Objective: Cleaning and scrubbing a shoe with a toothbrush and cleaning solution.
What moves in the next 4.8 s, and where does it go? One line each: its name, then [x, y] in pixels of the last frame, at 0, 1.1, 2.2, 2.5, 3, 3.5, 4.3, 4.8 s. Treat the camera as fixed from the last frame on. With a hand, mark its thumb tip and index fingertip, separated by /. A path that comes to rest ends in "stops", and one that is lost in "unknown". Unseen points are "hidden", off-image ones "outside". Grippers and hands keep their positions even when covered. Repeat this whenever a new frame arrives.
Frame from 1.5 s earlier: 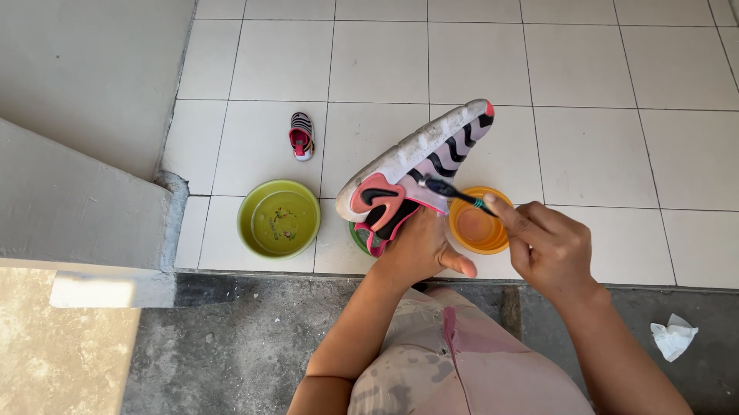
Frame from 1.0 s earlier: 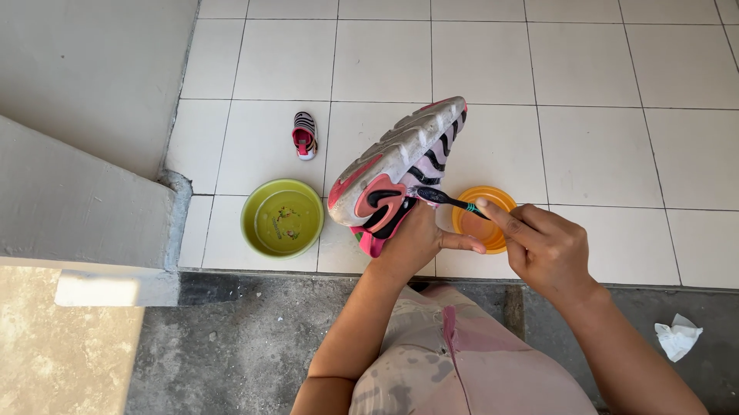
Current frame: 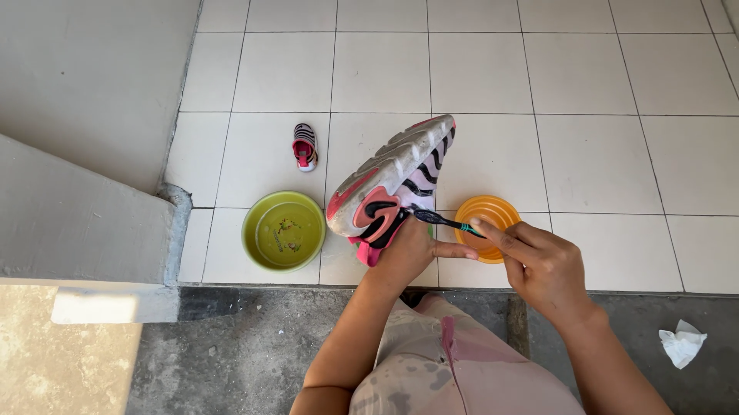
pink sneaker with black stripes: [393, 183] [420, 198] [416, 192] [416, 188] [410, 191] [414, 188] [413, 183] [415, 180]
black and teal toothbrush: [466, 227] [537, 175] [499, 196] [495, 197] [535, 178] [481, 199] [480, 204] [515, 187]
left hand: [475, 258]/[442, 188] [471, 300]/[439, 236] [467, 304]/[450, 206] [437, 300]/[435, 196] [401, 282]/[429, 197] [406, 274]/[433, 196] [364, 242]/[420, 195] [355, 235]/[420, 192]
right hand: [511, 239]/[481, 215] [558, 175]/[519, 170] [537, 194]/[506, 179] [532, 198]/[501, 178] [547, 193]/[522, 168] [504, 210]/[480, 188] [508, 211]/[483, 190] [529, 203]/[511, 181]

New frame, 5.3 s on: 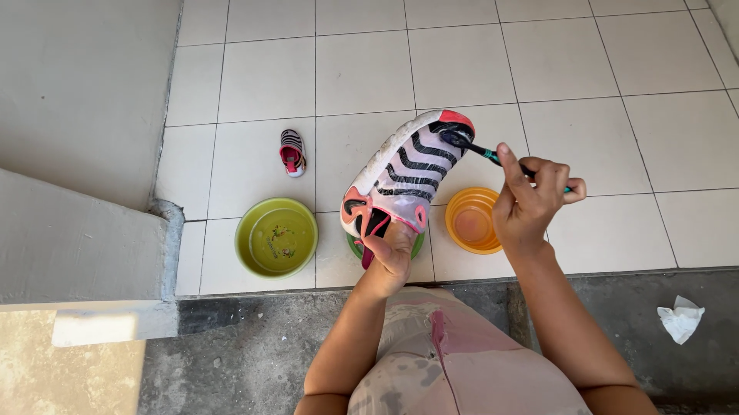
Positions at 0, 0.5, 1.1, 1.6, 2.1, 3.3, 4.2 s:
pink sneaker with black stripes: [404, 179] [401, 187] [395, 195] [395, 194] [393, 194] [393, 194] [408, 195]
black and teal toothbrush: [500, 160] [476, 171] [489, 166] [462, 193] [498, 166] [460, 204] [508, 174]
left hand: [362, 238]/[423, 188] [406, 254]/[434, 196] [444, 276]/[431, 227] [456, 276]/[437, 222] [462, 278]/[437, 200] [453, 276]/[432, 220] [429, 221]/[425, 226]
right hand: [517, 176]/[495, 150] [507, 186]/[481, 160] [508, 187]/[486, 157] [488, 203]/[462, 179] [513, 187]/[490, 157] [493, 211]/[464, 189] [500, 177]/[495, 163]

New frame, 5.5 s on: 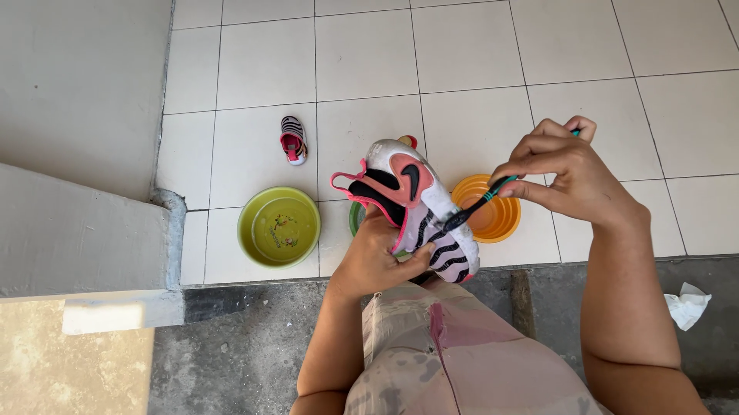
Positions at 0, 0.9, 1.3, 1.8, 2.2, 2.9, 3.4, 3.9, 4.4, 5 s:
pink sneaker with black stripes: [416, 210] [412, 198] [408, 191] [411, 195] [402, 193] [388, 149] [408, 146] [401, 140] [418, 165] [419, 161]
black and teal toothbrush: [499, 187] [486, 167] [483, 181] [496, 173] [499, 187] [436, 192] [464, 192] [438, 204] [495, 168] [486, 171]
left hand: [431, 253]/[421, 244] [425, 239]/[415, 233] [419, 228]/[412, 221] [420, 233]/[411, 225] [412, 228]/[405, 222] [366, 194]/[405, 172] [335, 197]/[403, 153] [312, 174]/[389, 138] [311, 177]/[395, 153] [335, 169]/[407, 150]
right hand: [503, 194]/[499, 175] [485, 181]/[484, 169] [487, 190]/[483, 175] [496, 191]/[491, 179] [501, 196]/[496, 184] [464, 211]/[437, 181] [474, 211]/[450, 180] [464, 214]/[447, 196] [499, 178]/[487, 153] [496, 181]/[485, 152]

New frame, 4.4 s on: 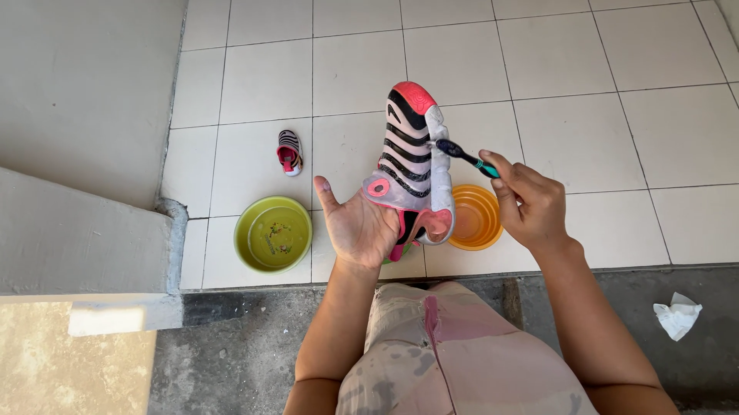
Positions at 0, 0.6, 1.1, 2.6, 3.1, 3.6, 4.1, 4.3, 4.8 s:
pink sneaker with black stripes: [413, 167] [414, 163] [422, 163] [416, 166] [410, 161] [399, 134] [402, 149] [423, 160] [438, 165]
black and teal toothbrush: [488, 169] [479, 172] [469, 161] [470, 167] [468, 196] [429, 234] [506, 191] [478, 176] [494, 176]
left hand: [310, 180]/[391, 156] [333, 171]/[403, 153] [343, 169]/[416, 155] [352, 170]/[403, 157] [322, 180]/[400, 159] [367, 207]/[396, 157] [361, 180]/[384, 148] [369, 195]/[388, 163] [475, 236]/[472, 204]
right hand: [493, 178]/[479, 155] [489, 182]/[478, 153] [485, 175]/[475, 145] [475, 182]/[473, 152] [477, 213]/[473, 186] [448, 249]/[423, 233] [481, 234]/[476, 208] [438, 251]/[467, 176] [448, 254]/[483, 184]

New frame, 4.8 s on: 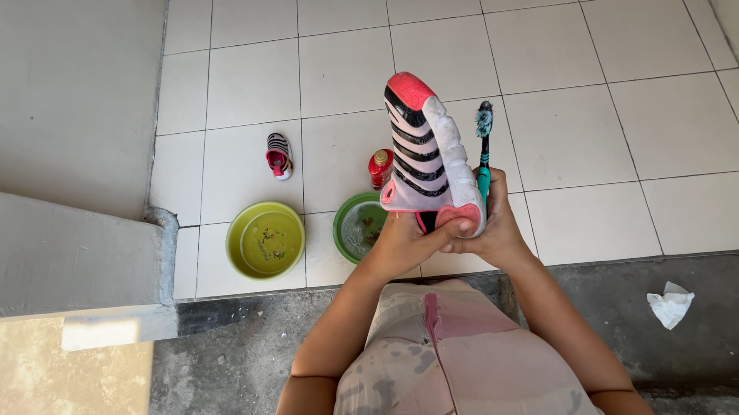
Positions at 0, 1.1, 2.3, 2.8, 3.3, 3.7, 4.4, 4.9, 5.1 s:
pink sneaker with black stripes: [427, 158] [418, 157] [439, 162] [427, 161] [439, 162] [429, 158] [407, 153] [414, 161] [399, 158]
black and teal toothbrush: [484, 167] [473, 206] [471, 200] [493, 211] [468, 199] [483, 205] [501, 210] [491, 161] [490, 209]
left hand: [466, 229]/[462, 197] [437, 212]/[427, 187] [458, 219]/[447, 203] [446, 219]/[438, 208] [458, 220]/[447, 210] [447, 216]/[440, 200] [430, 207]/[425, 193] [441, 214]/[431, 205] [428, 211]/[417, 196]
right hand: [440, 247]/[473, 176] [486, 210]/[491, 210] [489, 208]/[494, 213] [504, 216]/[506, 222] [490, 208]/[491, 209] [505, 214]/[504, 215] [514, 218]/[516, 213] [499, 178]/[499, 168] [509, 213]/[506, 204]

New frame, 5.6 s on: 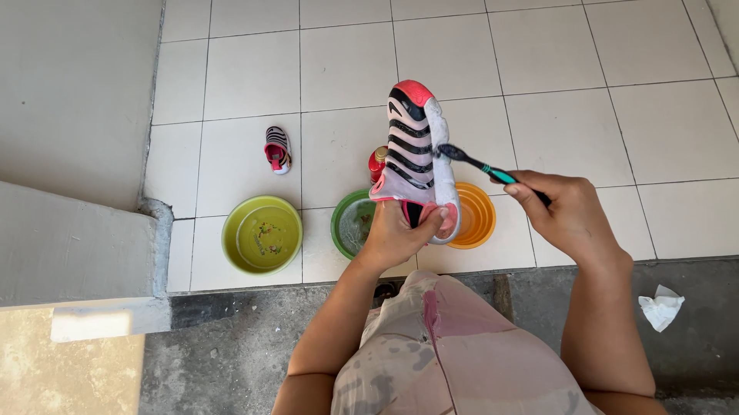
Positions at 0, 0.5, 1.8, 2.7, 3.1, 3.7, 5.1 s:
pink sneaker with black stripes: [417, 159] [416, 170] [419, 193] [418, 193] [422, 195] [420, 196] [411, 178]
black and teal toothbrush: [495, 174] [493, 170] [505, 136] [517, 134] [507, 145] [505, 145] [495, 139]
left hand: [441, 214]/[430, 194] [433, 220]/[421, 186] [410, 251]/[415, 203] [411, 251]/[417, 204] [413, 251]/[417, 206] [412, 252]/[416, 208] [414, 238]/[409, 206]
right hand: [504, 191]/[501, 181] [503, 183]/[500, 166] [522, 102]/[537, 135] [536, 106]/[543, 138] [528, 108]/[541, 138] [525, 109]/[542, 139] [506, 114]/[518, 142]

